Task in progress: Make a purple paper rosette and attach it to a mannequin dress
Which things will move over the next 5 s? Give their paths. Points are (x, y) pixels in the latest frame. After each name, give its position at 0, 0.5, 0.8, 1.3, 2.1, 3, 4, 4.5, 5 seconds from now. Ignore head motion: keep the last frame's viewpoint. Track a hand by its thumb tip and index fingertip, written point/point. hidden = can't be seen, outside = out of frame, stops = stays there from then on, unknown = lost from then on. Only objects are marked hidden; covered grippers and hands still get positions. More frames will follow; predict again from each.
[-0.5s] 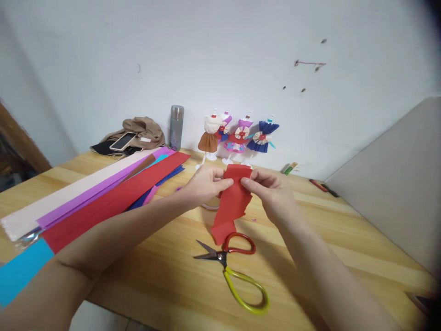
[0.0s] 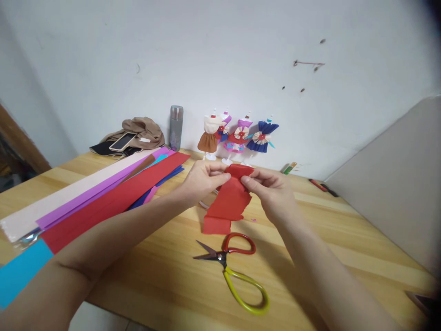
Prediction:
red crepe paper piece: (229, 200) (225, 203) (225, 205) (229, 197) (224, 209) (232, 211) (230, 212) (231, 199) (224, 204)
left hand: (233, 177)/(240, 175) (226, 176)/(242, 180) (231, 177)/(244, 174) (235, 176)/(233, 180) (237, 179)/(240, 173) (238, 178)/(238, 181) (237, 180)/(235, 187) (244, 181)/(241, 181) (234, 178)/(235, 182)
right hand: (237, 177)/(245, 184) (257, 171)/(247, 185) (239, 181)/(247, 187) (240, 180)/(243, 182) (237, 180)/(238, 182) (239, 181)/(239, 175) (240, 180)/(241, 182) (238, 178)/(243, 185) (238, 177)/(239, 180)

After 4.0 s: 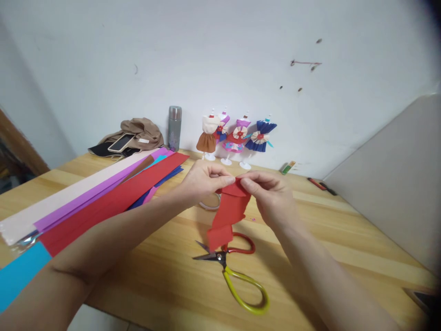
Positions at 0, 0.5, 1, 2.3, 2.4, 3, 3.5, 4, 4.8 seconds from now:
red crepe paper piece: (228, 211) (230, 199) (223, 203) (227, 205) (229, 203) (226, 195) (227, 193) (223, 199) (225, 196)
left hand: (235, 180)/(233, 187) (242, 181)/(239, 181) (232, 178)/(233, 182) (236, 181)/(235, 182) (234, 182)/(230, 184) (227, 174)/(224, 177) (229, 169)/(228, 162) (232, 177)/(236, 170) (230, 175)/(236, 172)
right hand: (239, 179)/(239, 182) (236, 178)/(242, 185) (237, 177)/(237, 180) (234, 176)/(240, 184) (236, 174)/(242, 183) (236, 180)/(237, 177) (236, 179)/(235, 174) (238, 176)/(240, 172) (237, 176)/(239, 171)

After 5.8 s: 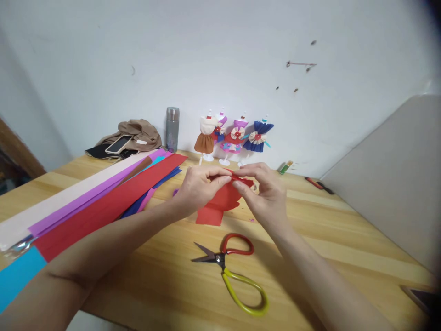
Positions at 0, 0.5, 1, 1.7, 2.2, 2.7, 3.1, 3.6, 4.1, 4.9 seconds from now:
red crepe paper piece: (221, 200) (222, 201) (221, 196) (220, 196) (220, 198) (222, 202) (227, 178) (232, 180) (232, 183) (231, 184)
left hand: (228, 176)/(234, 178) (230, 179)/(235, 177) (235, 184)/(236, 183) (234, 186)/(232, 185) (224, 179)/(234, 183) (224, 181)/(241, 184) (221, 163)/(218, 170) (229, 179)/(232, 181) (230, 179)/(237, 185) (232, 180)/(231, 181)
right hand: (235, 179)/(234, 176) (238, 179)/(234, 182) (236, 178)/(241, 180) (233, 181)/(239, 183) (262, 166)/(237, 179) (233, 187)/(235, 192) (242, 178)/(242, 186) (234, 183)/(233, 173) (237, 180)/(234, 183) (239, 181)/(238, 184)

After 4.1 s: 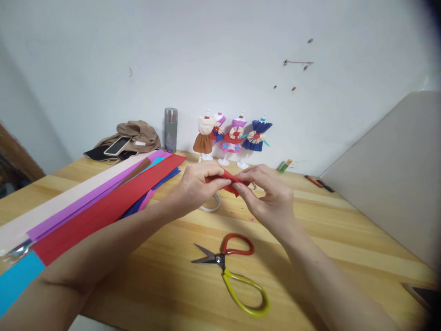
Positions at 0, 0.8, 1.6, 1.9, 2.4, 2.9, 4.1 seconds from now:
red crepe paper piece: (231, 183) (230, 184) (233, 192) (231, 193) (229, 195) (226, 199) (225, 197)
left hand: (228, 179)/(236, 185) (230, 180)/(229, 182) (236, 187)/(227, 172) (236, 184)/(234, 171) (237, 185)/(230, 188) (237, 185)/(239, 184) (228, 175)/(225, 179)

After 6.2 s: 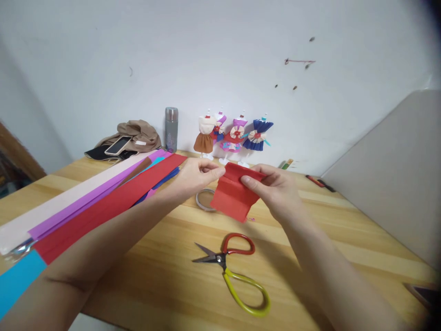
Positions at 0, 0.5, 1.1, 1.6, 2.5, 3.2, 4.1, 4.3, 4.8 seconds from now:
red crepe paper piece: (236, 191) (234, 187) (238, 167) (243, 166) (229, 172) (230, 170) (227, 168) (223, 168) (229, 171)
left hand: (229, 174)/(225, 174) (232, 178)/(227, 181) (223, 172)/(228, 175) (231, 178)/(237, 184) (221, 172)/(219, 175) (231, 178)/(227, 171) (228, 177)/(225, 163) (224, 174)/(221, 162) (228, 179)/(226, 167)
right hand: (237, 176)/(244, 179) (235, 179)/(237, 180) (237, 186)/(241, 158) (238, 181)/(245, 179) (228, 177)/(232, 180) (230, 178)/(236, 180) (230, 178)/(239, 173) (236, 175)/(245, 167) (228, 185)/(226, 183)

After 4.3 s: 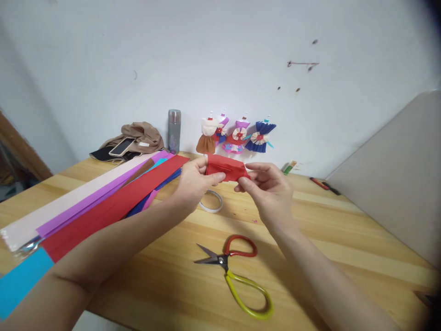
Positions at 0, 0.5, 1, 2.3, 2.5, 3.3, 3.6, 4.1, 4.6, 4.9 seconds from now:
red crepe paper piece: (226, 169) (232, 172) (241, 170) (239, 175) (238, 174) (231, 175) (229, 174) (232, 174) (230, 177) (229, 178)
left hand: (227, 175)/(224, 163) (231, 180)/(229, 168) (239, 182)/(236, 171) (231, 178)/(228, 185) (232, 180)/(228, 186) (236, 176)/(234, 176) (232, 176)/(234, 174) (242, 187)/(240, 181) (238, 188)/(239, 183) (233, 186)/(238, 186)
right hand: (239, 177)/(248, 168) (231, 186)/(228, 184) (232, 183)/(236, 182) (230, 185)/(231, 180) (232, 184)/(233, 177) (243, 176)/(241, 169) (242, 178)/(245, 176) (237, 180)/(240, 185) (236, 180)/(239, 186) (236, 182)/(236, 180)

